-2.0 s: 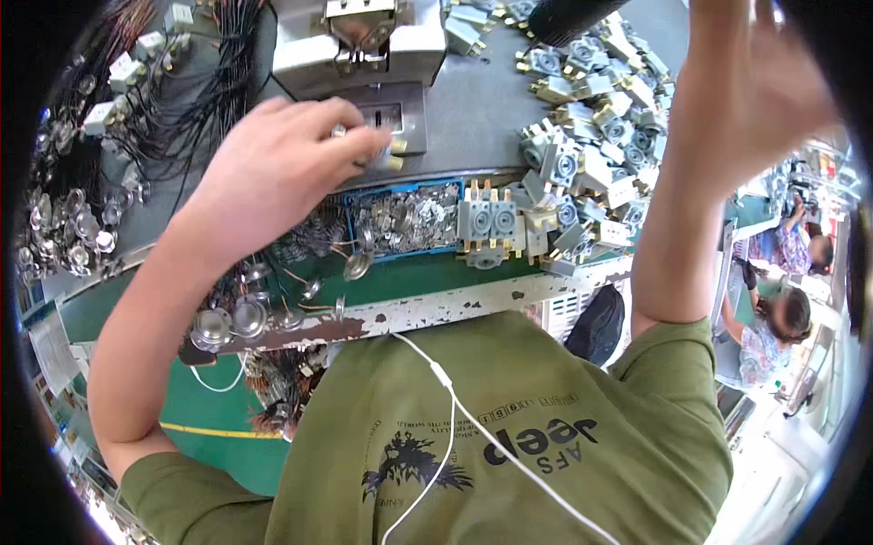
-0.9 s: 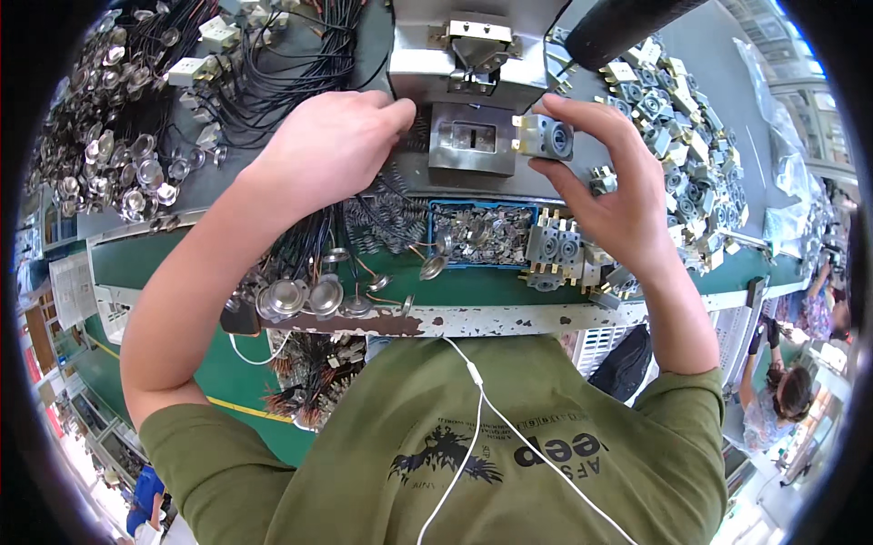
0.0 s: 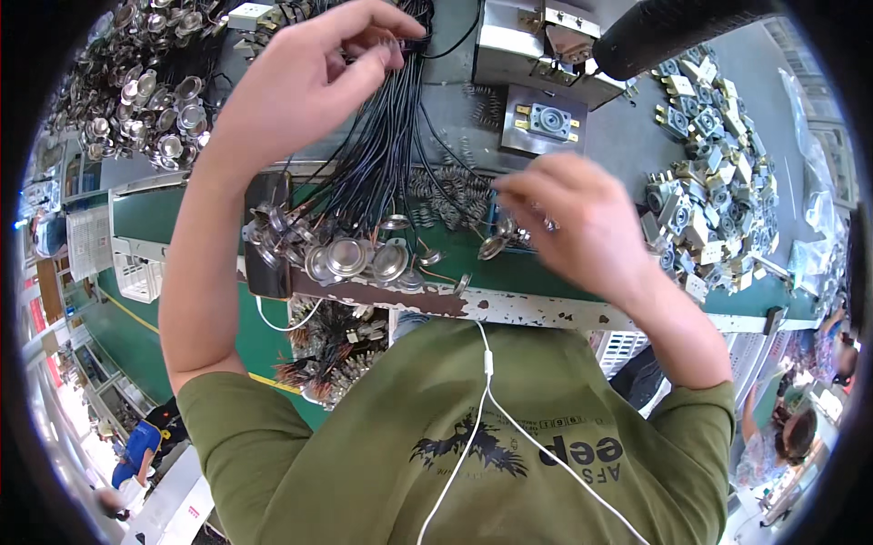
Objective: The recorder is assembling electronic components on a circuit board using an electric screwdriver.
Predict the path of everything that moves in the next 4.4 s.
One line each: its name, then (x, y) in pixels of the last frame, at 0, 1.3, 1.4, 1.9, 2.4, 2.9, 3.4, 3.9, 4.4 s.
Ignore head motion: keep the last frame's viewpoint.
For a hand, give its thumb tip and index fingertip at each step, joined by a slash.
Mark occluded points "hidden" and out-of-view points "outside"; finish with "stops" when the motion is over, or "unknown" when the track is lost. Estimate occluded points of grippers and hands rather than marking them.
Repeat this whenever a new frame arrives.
metal sensor disc with black lead: hidden (567, 278) (597, 264) (584, 235) (572, 210) (599, 187) (673, 157) (588, 150) (566, 176)
left hand: (382, 61)/(394, 40) (353, 149)/(374, 145) (357, 149)/(378, 145) (480, 75)/(501, 60) (534, 121)/(537, 112) (533, 183)/(568, 166) (544, 144)/(579, 131) (498, 147)/(515, 139) (530, 183)/(513, 158)
right hand: (515, 203)/(505, 183) (447, 179)/(453, 190) (478, 182)/(477, 178) (586, 226)/(572, 183) (579, 221)/(573, 203) (625, 200)/(624, 177) (653, 158)/(679, 121) (589, 159)/(564, 130) (570, 199)/(556, 153)

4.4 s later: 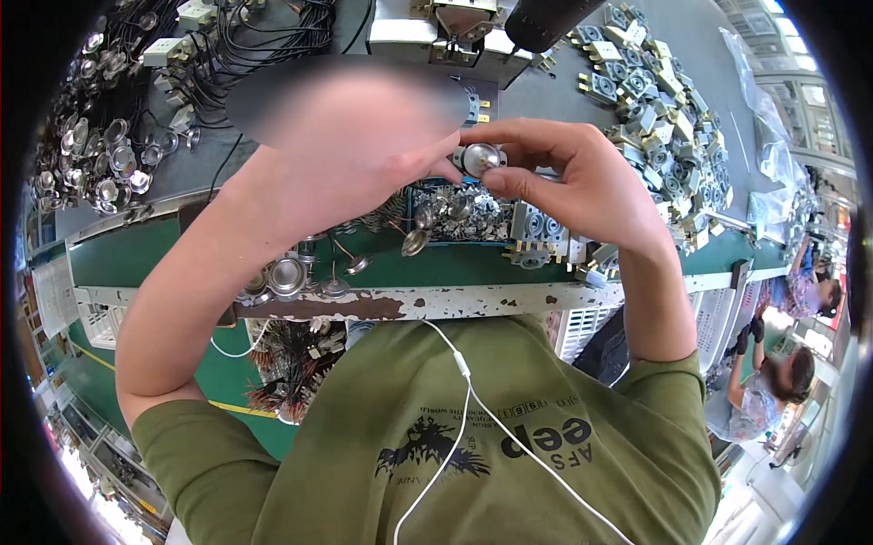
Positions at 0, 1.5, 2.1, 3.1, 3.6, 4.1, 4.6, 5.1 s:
black electric screwdriver: (548, 19) (548, 19) (548, 19) outside outside outside (568, 30) (524, 50)
metal sensor disc with black lead: (479, 159) (460, 102) (452, 106) (459, 107) stops
left hand: (441, 172)/(419, 150) (416, 215)/(451, 197) (433, 126)/(446, 96) (438, 127)/(458, 100) (438, 121)/(460, 98) (436, 124)/(457, 95) stops
right hand: (486, 183)/(466, 137) (473, 114)/(466, 94) outside unknown

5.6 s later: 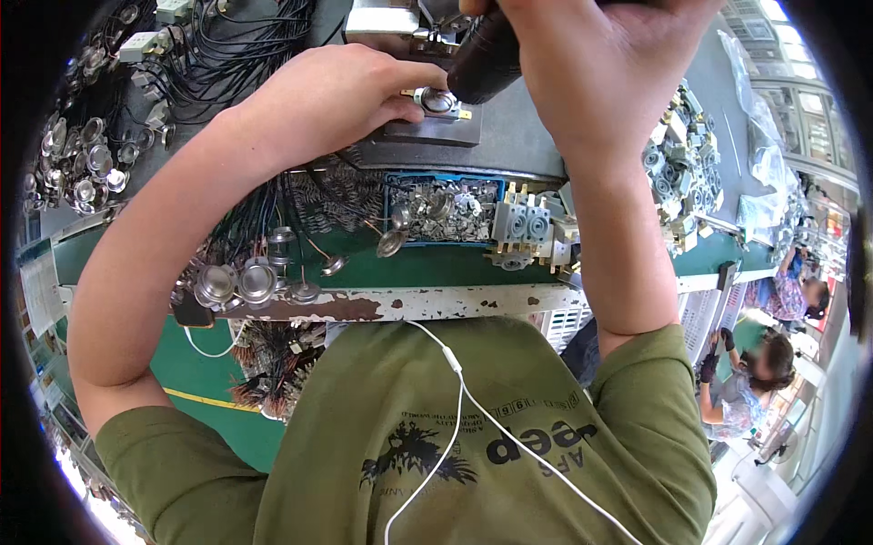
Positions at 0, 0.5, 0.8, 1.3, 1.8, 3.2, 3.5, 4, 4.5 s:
black electric screwdriver: (488, 54) (564, 64) (661, 49) outside outside outside (425, 30) (420, 41) (655, 17)
left hand: (408, 112)/(430, 83) (452, 188)/(455, 180) (459, 212)/(451, 215) (469, 200)/(482, 187) (445, 186)/(463, 176) (382, 117)/(389, 107) (403, 109)/(386, 81) (414, 116)/(397, 87) (406, 134)/(437, 103)

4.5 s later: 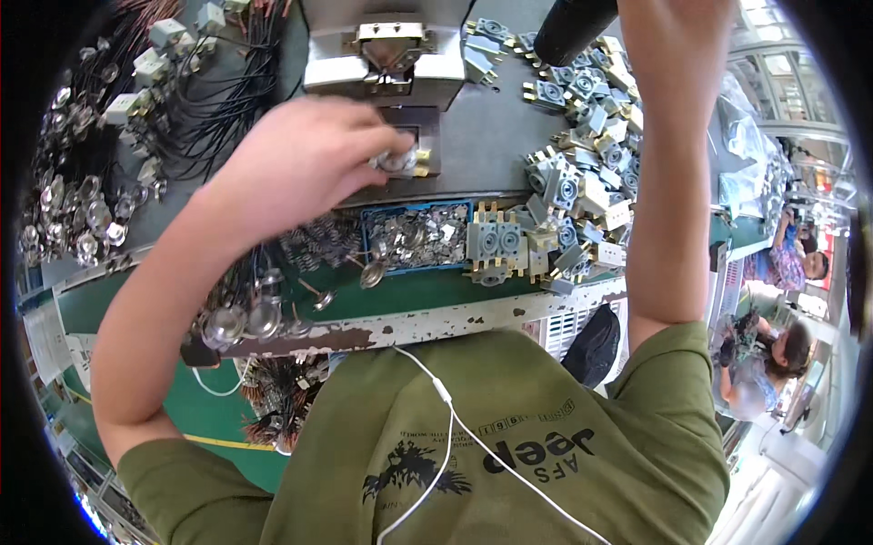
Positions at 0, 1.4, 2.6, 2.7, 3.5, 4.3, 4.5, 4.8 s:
black electric screwdriver: (576, 25) (455, 38) stops
metal sensor disc with black lead: hidden hidden (489, 271) (488, 272) (478, 244) (502, 226) (474, 149) (444, 144)
left hand: (372, 176)/(396, 143) (256, 92)/(242, 87) (278, 109)/(270, 94) (283, 110)/(276, 94) (388, 144)/(382, 131) (397, 161)/(392, 139) (376, 175)/(381, 154) (350, 146)/(365, 129)

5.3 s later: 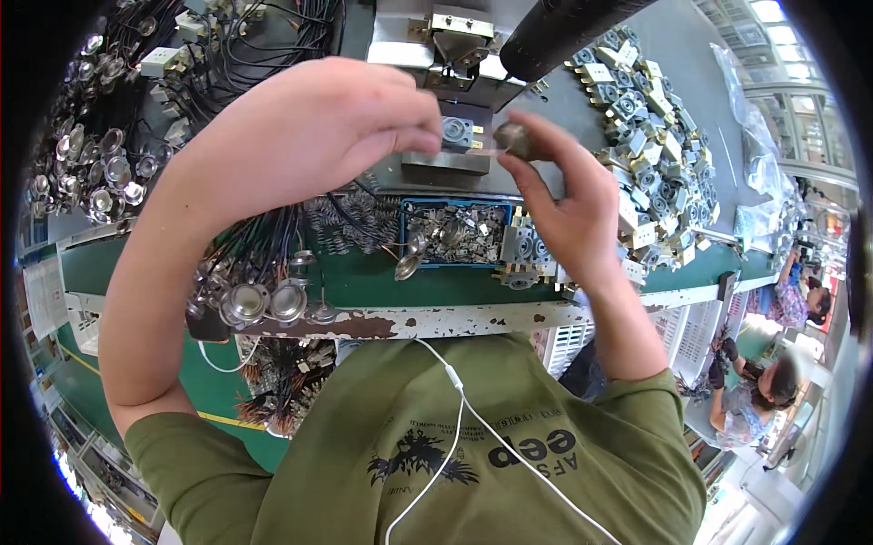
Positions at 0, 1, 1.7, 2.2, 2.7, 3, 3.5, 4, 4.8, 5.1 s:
black electric screwdriver: (562, 30) (562, 30) (562, 30) (531, 42) (631, 18) outside outside outside (582, 58) (559, 64)
metal sensor disc with black lead: (511, 139) (452, 170) (465, 145) (446, 130) stops
left hand: (406, 143)/(406, 130) (425, 187)/(399, 154) (416, 166)/(474, 122) (429, 146)/(439, 118) (429, 147)/(427, 118) stops
right hand: (507, 158)/(507, 104) (464, 180)/(440, 140) (520, 160)/(515, 126) outside unknown

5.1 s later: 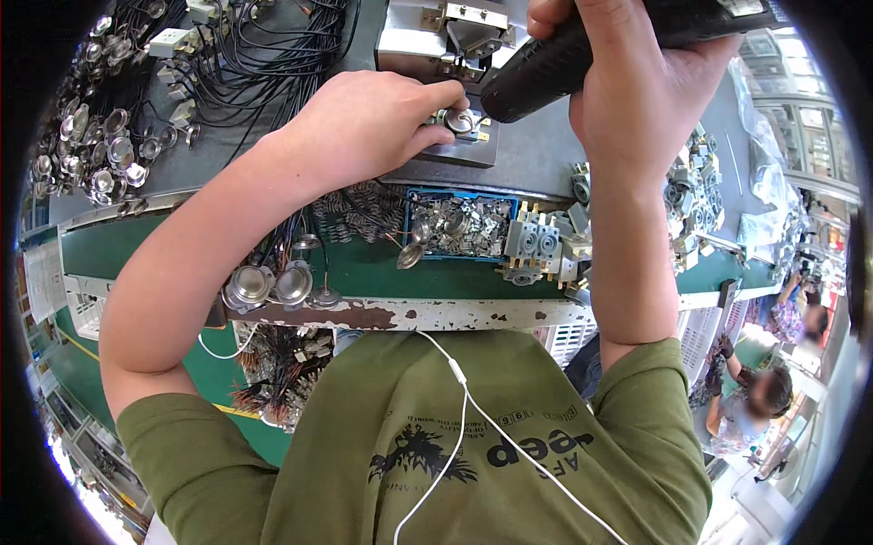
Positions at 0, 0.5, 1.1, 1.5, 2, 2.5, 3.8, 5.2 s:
black electric screwdriver: (580, 54) (518, 87) (560, 101) (558, 89) (649, 11) outside (513, 59) (460, 69)
left hand: (445, 137)/(443, 108) (438, 130)/(448, 97) (456, 129)/(470, 94) (466, 214)/(463, 216) (476, 222)/(489, 212) (492, 232)/(501, 212) (422, 135)/(418, 123) (432, 135)/(408, 114)
right hand: outside outside (713, 57)/(727, 60) (699, 29)/(710, 37) unknown

